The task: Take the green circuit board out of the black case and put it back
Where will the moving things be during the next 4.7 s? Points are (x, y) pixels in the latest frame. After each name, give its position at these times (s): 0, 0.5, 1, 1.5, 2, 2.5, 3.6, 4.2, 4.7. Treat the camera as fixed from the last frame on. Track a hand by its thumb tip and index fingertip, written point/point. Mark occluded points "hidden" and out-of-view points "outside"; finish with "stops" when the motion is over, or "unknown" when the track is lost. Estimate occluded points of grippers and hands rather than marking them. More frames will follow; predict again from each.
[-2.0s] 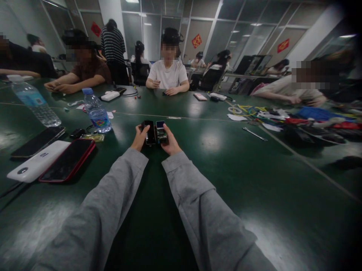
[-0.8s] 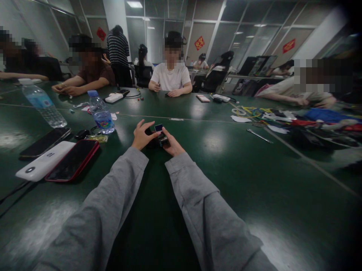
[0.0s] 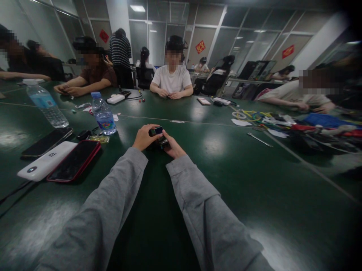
black case: (153, 143) (153, 143) (153, 143) (153, 143) (153, 143) (153, 143) (153, 143) (153, 143) (146, 146)
left hand: (162, 135)/(159, 126) (144, 129)/(144, 132) (146, 130)/(146, 136) (161, 137)/(158, 126) (160, 139)/(157, 126) (161, 139)/(158, 128) (160, 137)/(158, 128) (159, 134)/(157, 127) (152, 136)/(149, 137)

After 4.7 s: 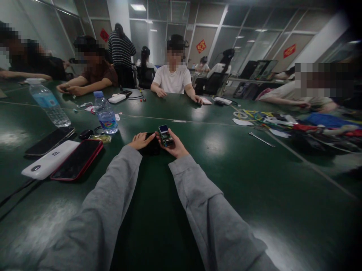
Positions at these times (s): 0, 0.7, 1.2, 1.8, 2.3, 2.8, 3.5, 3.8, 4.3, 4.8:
black case: (150, 145) (155, 139) (148, 134) (154, 137) (156, 136) (155, 137) (146, 137) (144, 139) (146, 139) (154, 134)
green circuit board with small display: (166, 136) (170, 134) (172, 134) (169, 135) (165, 135) (164, 135) (152, 129) (145, 130) (145, 130) (160, 132)
left hand: (154, 135)/(151, 136) (148, 126)/(155, 129) (142, 130)/(147, 128) (154, 129)/(150, 128) (153, 128)/(149, 128) (155, 128)/(149, 128) (144, 129)/(149, 127) (139, 126)/(149, 126) (141, 125)/(149, 127) (152, 128)/(149, 125)
right hand: (168, 129)/(161, 130) (174, 129)/(167, 127) (177, 130)/(169, 129) (171, 133)/(168, 128) (167, 132)/(166, 127) (166, 132)/(167, 126) (173, 126)/(162, 126) (174, 128)/(164, 127) (173, 128)/(164, 128) (157, 133)/(158, 128)

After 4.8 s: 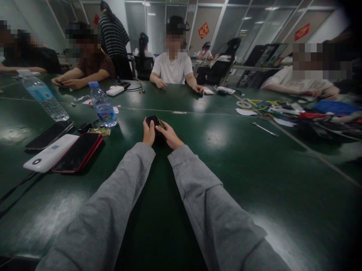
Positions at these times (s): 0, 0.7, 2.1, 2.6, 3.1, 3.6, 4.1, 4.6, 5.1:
black case: (153, 124) (150, 130) (159, 120) (148, 123) (148, 123) (149, 128) (151, 127) (155, 129) (155, 128)
green circuit board with small display: (160, 124) (152, 125) hidden (166, 125) stops
left hand: (151, 120)/(148, 117) (145, 120)/(151, 119) (166, 125)/(158, 113) (143, 120)/(146, 120) (143, 116)/(149, 117) (139, 113)/(151, 118) (148, 118)/(154, 121) (155, 120)/(154, 120) (154, 119)/(151, 119)
right hand: (157, 125)/(158, 119) (163, 118)/(156, 119) (173, 122)/(166, 121) (175, 122)/(168, 121) (174, 122)/(168, 122) (174, 122)/(167, 121) (169, 123)/(166, 121) (167, 123)/(166, 118) (167, 121)/(165, 117)

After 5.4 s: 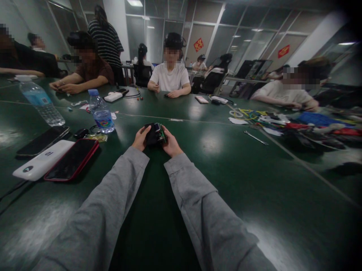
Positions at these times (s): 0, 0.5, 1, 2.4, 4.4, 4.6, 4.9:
black case: (152, 135) (152, 136) (151, 136) (145, 135) (149, 136) (147, 134) (144, 135)
green circuit board with small display: (161, 135) (160, 135) (160, 135) (149, 130) (153, 134) (151, 133) (146, 131)
left hand: (151, 126)/(149, 126) (151, 126)/(149, 126) (149, 126)/(150, 128) (142, 128)/(149, 128) (147, 125)/(150, 127) (144, 124)/(152, 127) (138, 125)/(148, 126)
right hand: (164, 131)/(162, 125) (163, 127)/(159, 125) (161, 131)/(161, 126) (149, 133)/(149, 125) (157, 132)/(155, 130) (158, 131)/(157, 129) (161, 131)/(159, 130)

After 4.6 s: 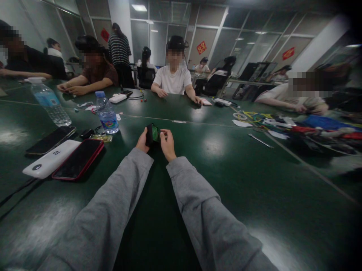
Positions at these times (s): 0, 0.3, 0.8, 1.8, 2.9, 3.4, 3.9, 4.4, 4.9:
black case: (150, 135) (148, 136) (149, 135) (162, 137) (148, 133) (150, 133) stops
green circuit board with small display: (155, 134) (150, 132) (151, 131) hidden (171, 136) stops
right hand: (162, 133)/(161, 131) (165, 132)/(162, 132) (163, 132)/(161, 133) (170, 129)/(161, 131) (173, 134)/(167, 129) stops

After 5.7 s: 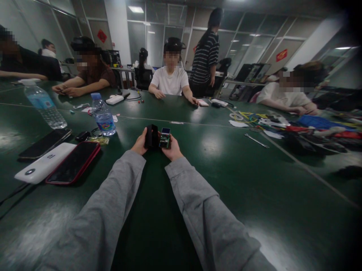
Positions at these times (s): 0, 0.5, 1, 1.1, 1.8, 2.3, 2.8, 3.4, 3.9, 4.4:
green circuit board with small display: (165, 139) (164, 138) (165, 138) (165, 137) (165, 139) (163, 138) (160, 136) (150, 133) hidden hidden
left hand: (147, 128)/(153, 131) (150, 128)/(151, 131) (154, 131)/(152, 131) (154, 131)/(152, 130) (156, 131)/(153, 129) (155, 131)/(153, 130) (151, 129)/(152, 130) (145, 129)/(153, 129) (155, 134)/(155, 128) (159, 134)/(153, 130)
right hand: (169, 134)/(162, 131) (168, 133)/(164, 132) (167, 132)/(165, 131) (167, 131)/(166, 130) (166, 132)/(166, 129) (165, 134)/(165, 130) stops

